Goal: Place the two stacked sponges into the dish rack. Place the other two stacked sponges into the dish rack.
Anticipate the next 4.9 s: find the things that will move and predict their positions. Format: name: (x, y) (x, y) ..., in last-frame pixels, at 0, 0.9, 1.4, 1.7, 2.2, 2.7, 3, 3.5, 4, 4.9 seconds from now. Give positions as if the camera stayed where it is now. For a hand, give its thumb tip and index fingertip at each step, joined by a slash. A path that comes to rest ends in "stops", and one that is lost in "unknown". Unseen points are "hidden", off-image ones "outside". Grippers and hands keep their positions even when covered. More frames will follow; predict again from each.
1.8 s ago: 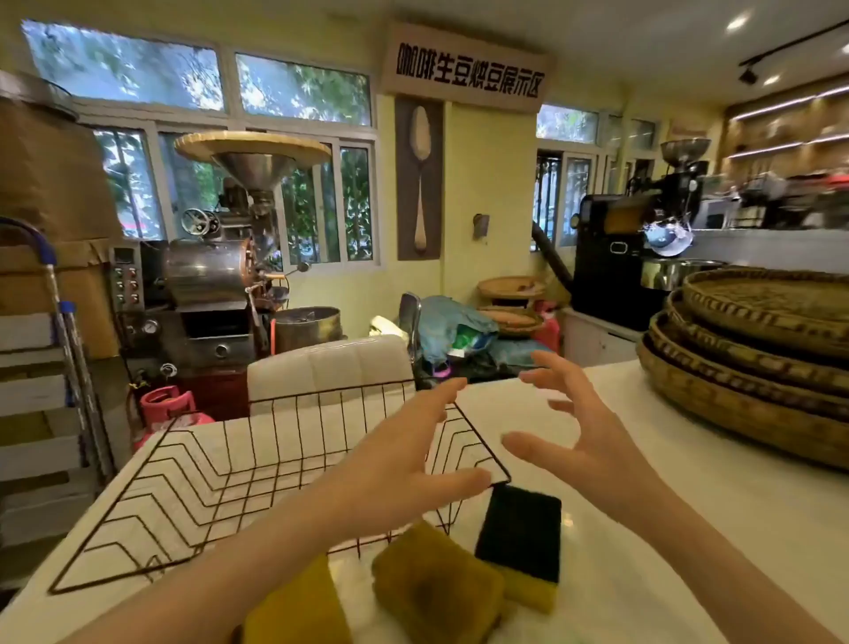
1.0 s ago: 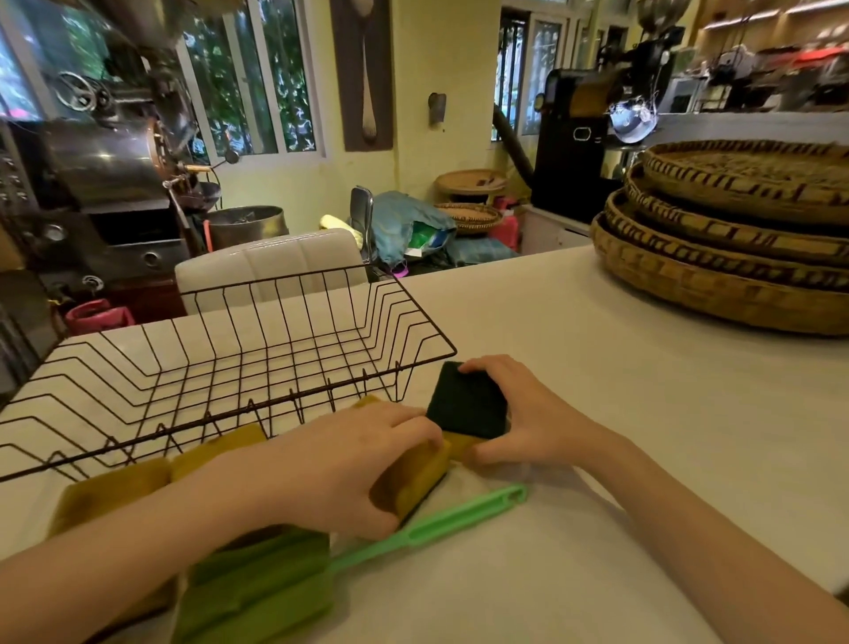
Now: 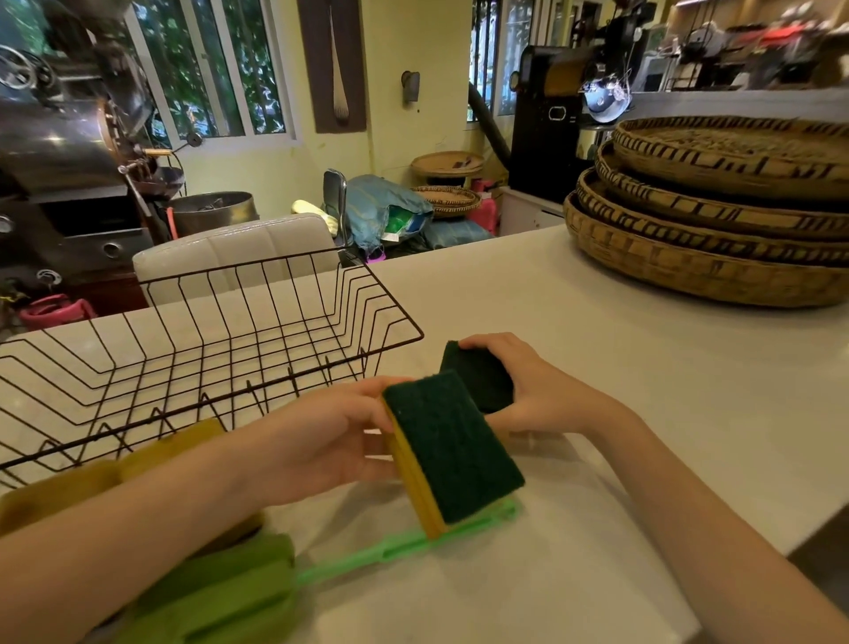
yellow sponge with green scouring pad: (451, 449) (441, 466) (460, 468) (449, 434) (299, 280) (122, 342) (110, 361) (108, 372) (112, 374) (61, 382)
yellow sponge with darker green scouring pad: (479, 378) (474, 385) (474, 383) (488, 358) (405, 263) (175, 265) (151, 297) (163, 346) (172, 351) (150, 361)
left hand: (403, 439)/(443, 401) (464, 514)/(437, 429) (517, 485)/(448, 420) (494, 430)/(447, 396) (301, 314)/(321, 249) (112, 365)/(141, 303) (102, 383)/(127, 325) (108, 391)/(132, 339) (107, 388)/(140, 344) (40, 496)/(58, 417)
right hand: (462, 422)/(454, 344) (464, 422)/(455, 340) (465, 417)/(457, 341) (479, 382)/(477, 329) (408, 266)/(411, 215) (171, 273)/(165, 214) (146, 319)/(135, 268) (158, 374)/(140, 316) (170, 372)/(151, 329) (31, 462)/outside

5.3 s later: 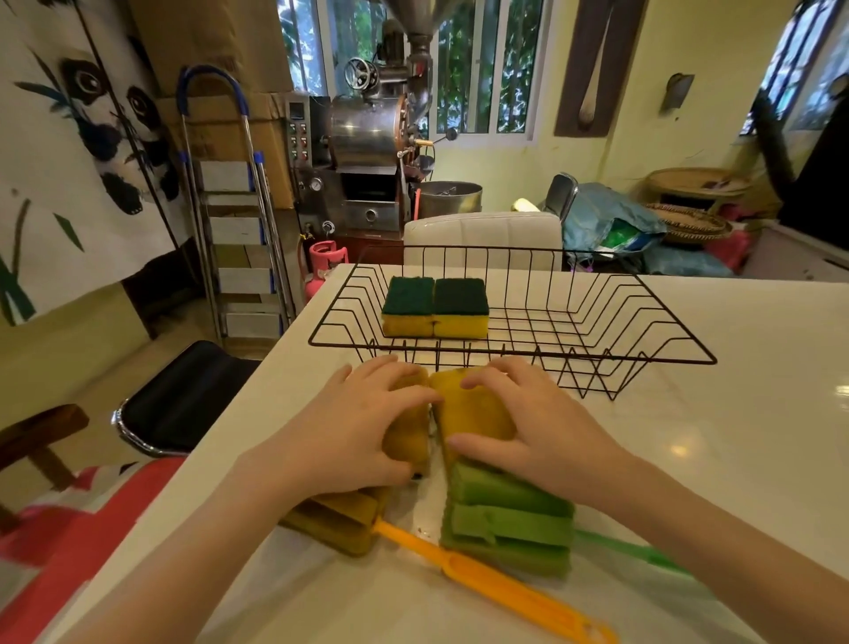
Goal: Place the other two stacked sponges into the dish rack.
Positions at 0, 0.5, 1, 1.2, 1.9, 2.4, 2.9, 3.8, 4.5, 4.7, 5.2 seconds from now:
stained yellow sponge with green scouring pad: (402, 432) (404, 426) (405, 427) (410, 419) (407, 433) (423, 436) (455, 392) (523, 297) (518, 319) (520, 316) (521, 312)
yellow sponge with green scouring pad: (470, 413) (476, 412) (524, 419) (534, 435) (540, 441) (537, 442) (591, 411) (588, 270) (575, 312) (573, 317) (571, 323)
left hand: (432, 467)/(459, 387) (434, 466)/(455, 394) (438, 477)/(455, 402) (444, 472)/(457, 395) (359, 381)/(387, 362) (432, 483)/(445, 436) (458, 406)/(456, 372) (553, 279)/(527, 277) (546, 286)/(518, 288) (541, 288)/(517, 296) (521, 320)/(514, 297)
right hand: (439, 439)/(447, 372) (457, 422)/(463, 373) (557, 375)/(536, 402) (560, 365)/(557, 407) (521, 450)/(505, 381) (531, 462)/(505, 395) (570, 407)/(556, 358) (576, 241)/(599, 246) (549, 286)/(578, 284) (547, 292)/(571, 287) (542, 294)/(565, 290)

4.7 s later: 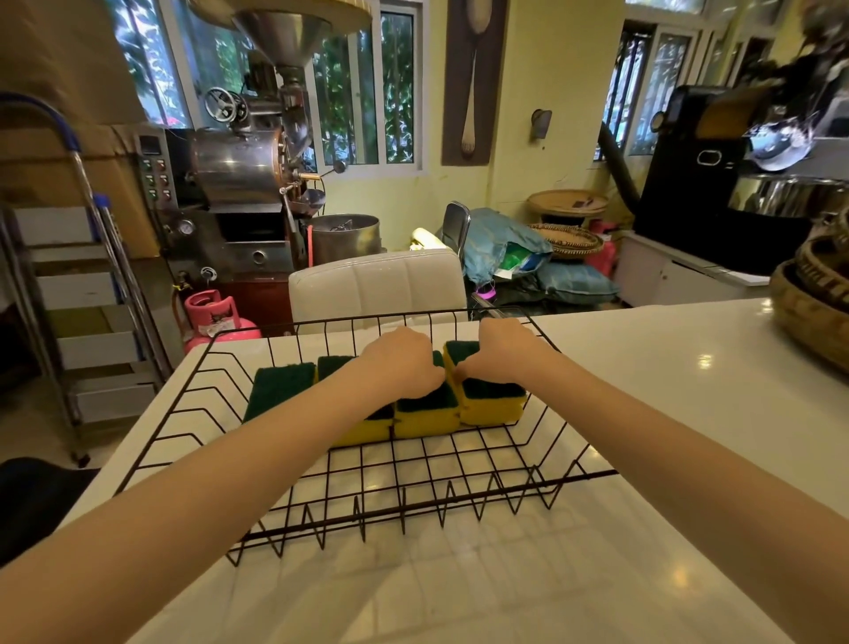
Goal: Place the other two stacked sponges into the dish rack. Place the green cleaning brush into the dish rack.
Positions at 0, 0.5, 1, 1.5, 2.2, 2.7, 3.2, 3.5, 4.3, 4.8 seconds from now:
green sponge brush with green handle: outside outside outside outside outside outside outside (388, 468) (350, 458) (346, 457)
left hand: (445, 365)/(417, 380) (426, 412)/(415, 378) (426, 404)/(410, 385) (419, 412)/(413, 365) outside outside outside/(465, 619) (314, 530)/(353, 424) (305, 466)/(311, 424) (331, 421)/(335, 377)
right hand: (452, 367)/(478, 359) (448, 370)/(473, 358) (444, 366)/(472, 367) (475, 402)/(464, 346) outside/(496, 602) outside outside (492, 456)/(476, 447) (407, 452)/(391, 464) (386, 410)/(361, 388)

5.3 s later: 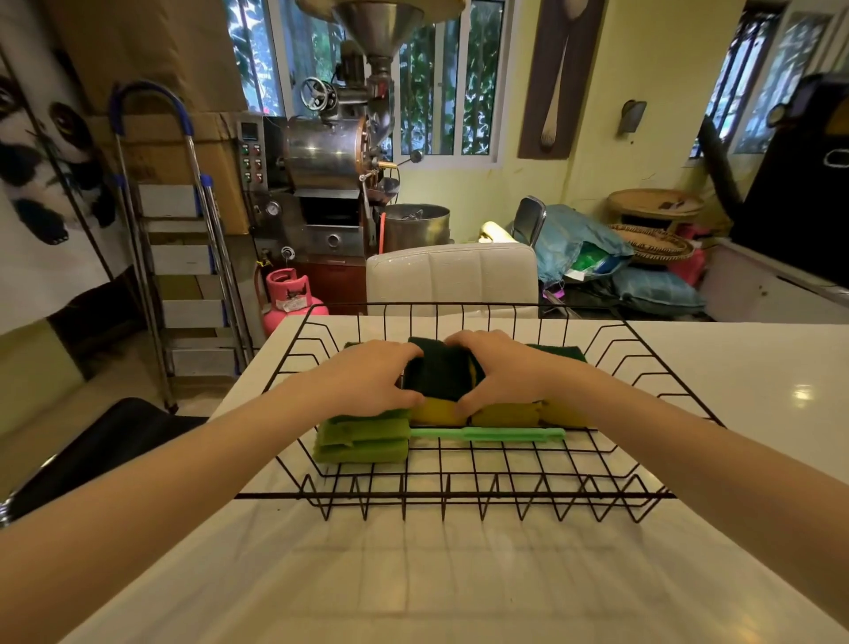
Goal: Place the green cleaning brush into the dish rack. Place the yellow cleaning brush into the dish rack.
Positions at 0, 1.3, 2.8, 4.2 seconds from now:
yellow sponge brush with orange handle: outside outside (448, 358) (520, 462)
left hand: (429, 396)/(431, 353) outside (417, 349)/(421, 275) (434, 470)/(478, 445)
right hand: (449, 411)/(438, 340) outside (500, 364)/(472, 341) (588, 467)/(570, 433)

